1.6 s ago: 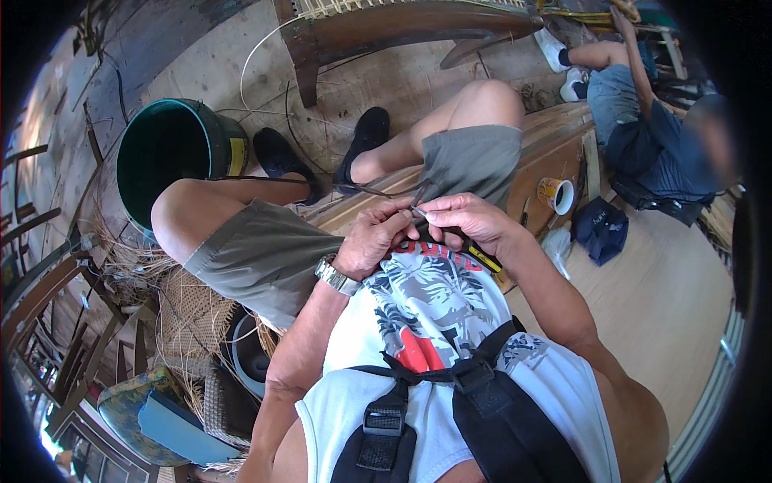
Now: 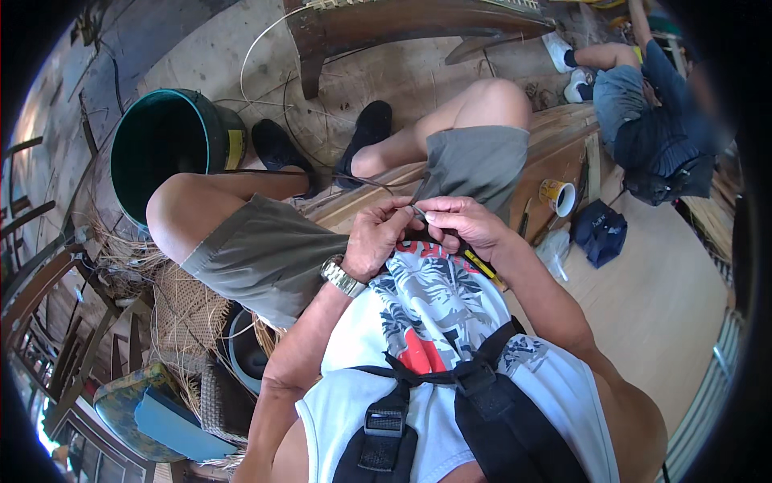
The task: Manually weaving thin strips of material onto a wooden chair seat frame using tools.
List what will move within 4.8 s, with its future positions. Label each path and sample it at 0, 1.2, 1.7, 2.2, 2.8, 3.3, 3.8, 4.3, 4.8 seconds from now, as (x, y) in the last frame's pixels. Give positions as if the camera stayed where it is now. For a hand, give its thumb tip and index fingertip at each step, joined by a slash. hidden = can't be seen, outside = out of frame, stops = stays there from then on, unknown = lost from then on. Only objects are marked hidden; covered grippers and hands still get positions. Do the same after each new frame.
long dark brown strip: (350, 178) (336, 184) (336, 182) (338, 180) (339, 181) (340, 180) (345, 181) (340, 178) (339, 174)
black and yellow screwdriver: (470, 256) (462, 251) (461, 244) (462, 244) (462, 245) (463, 245) (463, 244) (449, 237) (433, 230)
left hand: (409, 210)/(414, 202) (381, 194)/(391, 198) (385, 192)/(389, 200) (386, 193)/(389, 200) (391, 197)/(393, 202) (389, 198)/(395, 202) (389, 197)/(395, 203) (371, 186)/(385, 193) (366, 188)/(367, 206)
right hand: (430, 217)/(415, 209) (419, 207)/(417, 221) (418, 207)/(422, 206) (418, 212)/(420, 213) (417, 210)/(421, 218) (414, 208)/(421, 216) (409, 209)/(418, 213) (405, 200)/(415, 200) (387, 194)/(393, 202)

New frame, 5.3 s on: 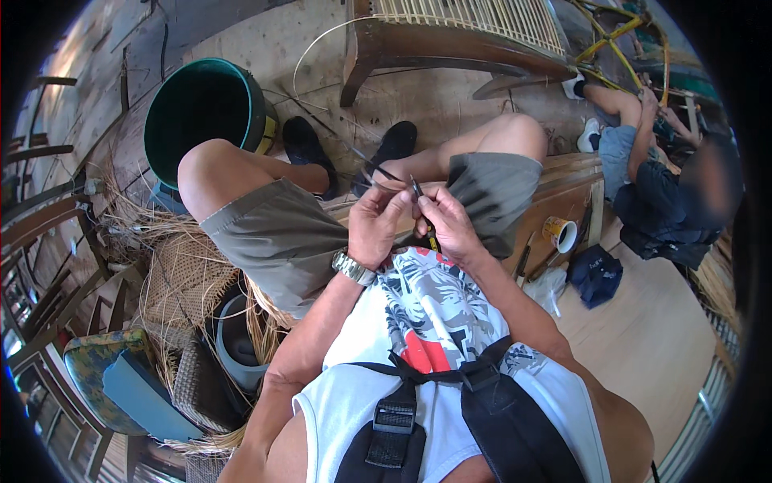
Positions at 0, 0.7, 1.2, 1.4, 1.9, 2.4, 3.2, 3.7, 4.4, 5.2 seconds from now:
long dark brown strip: (372, 164) (381, 158) (395, 152) (398, 156) (404, 162) (401, 177) (408, 174) (379, 167) (397, 170) (409, 154)
black and yellow screwdriver: (429, 232) (413, 210) (411, 203) (415, 199) (432, 208) (444, 206) (445, 191) (435, 198) (460, 188) (499, 257)
left hand: (412, 201)/(410, 189) (379, 171)/(383, 181) (391, 175)/(392, 183) (394, 180)/(388, 181) (392, 173)/(394, 171) (394, 182)/(400, 185) (401, 192)/(399, 193) (390, 181)/(393, 191) (392, 186)/(394, 195) (398, 164)/(398, 169)
right hand: (421, 198)/(416, 200) (417, 222)/(419, 203) (411, 214)/(402, 191) (423, 211)/(422, 195) (429, 216)/(439, 210) (446, 208)/(454, 203) (458, 195)/(453, 185) (434, 199)/(435, 213) (466, 197)/(463, 201) (500, 257)/(505, 259)

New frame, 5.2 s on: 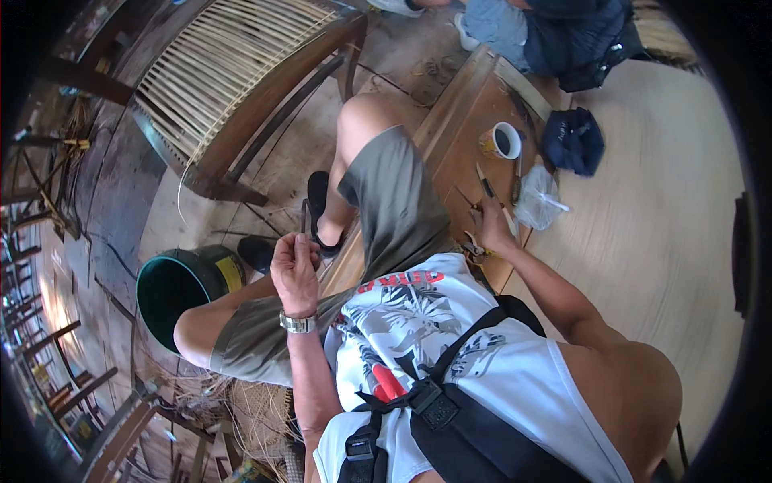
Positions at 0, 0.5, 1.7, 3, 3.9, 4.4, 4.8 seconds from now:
long dark brown strip: (303, 220) (330, 218) (223, 240) (205, 251) (204, 216) (259, 197) (251, 210)
black and yellow screwdriver: (475, 210) hidden hidden hidden (479, 231) stops
left hand: (301, 235)/(306, 237) (321, 242)/(318, 241) (152, 356)/(159, 364) (157, 372)/(163, 381) (95, 339)/(79, 338) (239, 225)/(242, 225) (234, 240)/(241, 242)
right hand: (474, 211)/(481, 207) (346, 212)/(338, 180) (383, 89)/(397, 89) (384, 48)/(403, 47) (336, 86)/(346, 81) (323, 126)/(326, 126) (337, 110)/(330, 125)

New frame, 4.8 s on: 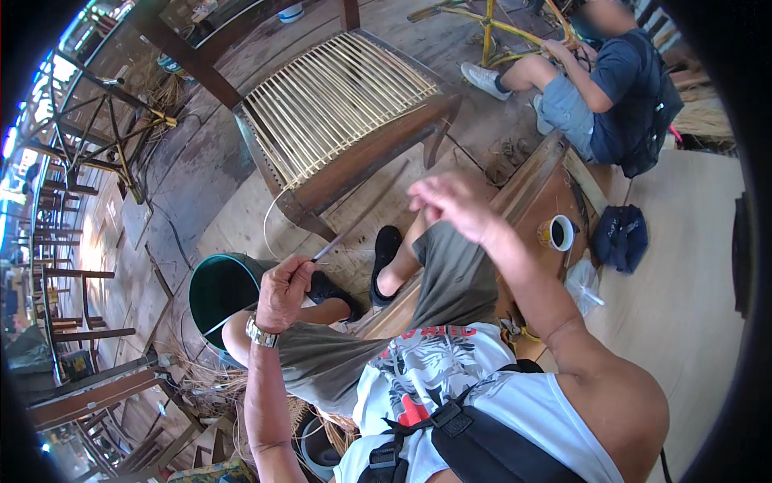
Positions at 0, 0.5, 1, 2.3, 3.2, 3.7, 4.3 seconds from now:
long dark brown strip: (332, 245) (364, 235) (351, 220) (355, 273) (357, 275) (364, 282) (318, 324)
snips with yellow and teal handles: (511, 328) (511, 328) (511, 328) (388, 291) (389, 294) (396, 298) (424, 260)
left hand: (311, 266)/(315, 269) (354, 251)/(357, 255) (346, 244)/(352, 240) (359, 285)/(368, 288) (362, 289)/(368, 292) (369, 291)/(376, 294) (353, 295)/(358, 302)
right hand: (423, 182)/(414, 193) (394, 189)/(383, 188) (555, 271)/(561, 265) (382, 299)/(367, 290) (384, 307)/(368, 292) (390, 307)/(386, 305) (417, 270)/(406, 262)

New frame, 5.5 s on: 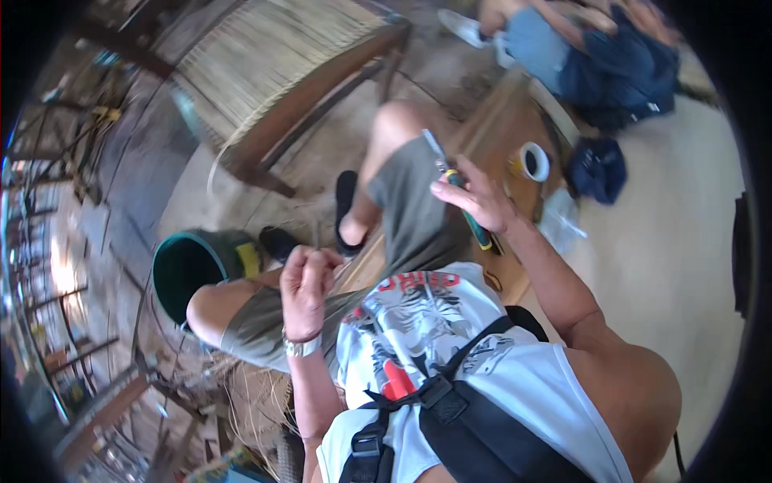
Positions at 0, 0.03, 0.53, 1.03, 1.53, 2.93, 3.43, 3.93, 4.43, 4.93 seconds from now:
long dark brown strip: hidden hidden (354, 203) (357, 220) (254, 268) (252, 168) (246, 194) (260, 156) (247, 233) (288, 192)
snips with yellow and teal handles: (456, 185) (470, 188) (489, 233) (492, 239) stops
left hand: (318, 253)/(325, 264) (317, 250)/(324, 261) (341, 226)/(349, 222) (348, 236)/(353, 236) (320, 220)/(320, 219) (156, 317)/(161, 319) (192, 262)/(198, 257) (226, 226)/(248, 215) (166, 225)/(168, 210) (102, 251)/(101, 235)
right hand: (437, 187)/(443, 174) (451, 194)/(459, 182) (486, 221)/(502, 198) (377, 145)/(384, 145) (331, 216)/(327, 202) (397, 44)/(397, 38) (309, 139)/(313, 136) (296, 146)/(304, 155) (329, 233)/(337, 233) (349, 206)/(343, 160)

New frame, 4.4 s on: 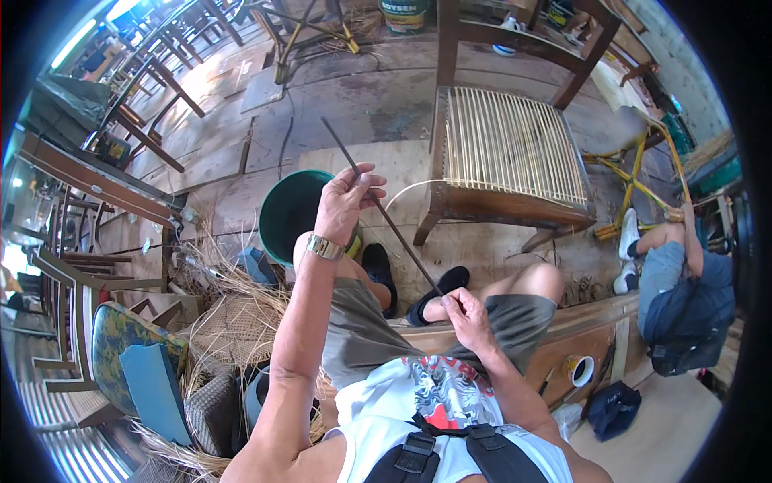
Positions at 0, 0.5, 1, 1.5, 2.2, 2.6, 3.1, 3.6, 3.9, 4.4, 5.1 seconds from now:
long dark brown strip: (404, 244) (452, 250) (482, 327) (474, 335) (445, 314) (459, 266) (462, 295) (463, 264) (481, 237) (511, 259) (514, 240)
snips with yellow and teal handles: (512, 395) (512, 395) (512, 395) (532, 395) (542, 363) (526, 385) (533, 387) stops
left hand: (366, 176)/(373, 169) (317, 131)/(321, 120) (493, 314)/(500, 314) (482, 315)/(486, 313) (432, 280)/(431, 273) (440, 262)/(430, 259) (444, 282)/(437, 279) (309, 184)/(303, 177) (322, 168)/(319, 152) (422, 203)/(434, 183) (382, 194)/(377, 198)
right hand: (444, 298)/(445, 303) (478, 296)/(502, 267) (509, 405)/(537, 399) (519, 404)/(538, 385) (543, 353)/(532, 357) (515, 387)/(538, 379) (470, 311)/(470, 296) (560, 303)/(555, 301) (585, 285)/(581, 287) (462, 238)/(460, 239) (619, 287)/(619, 289)

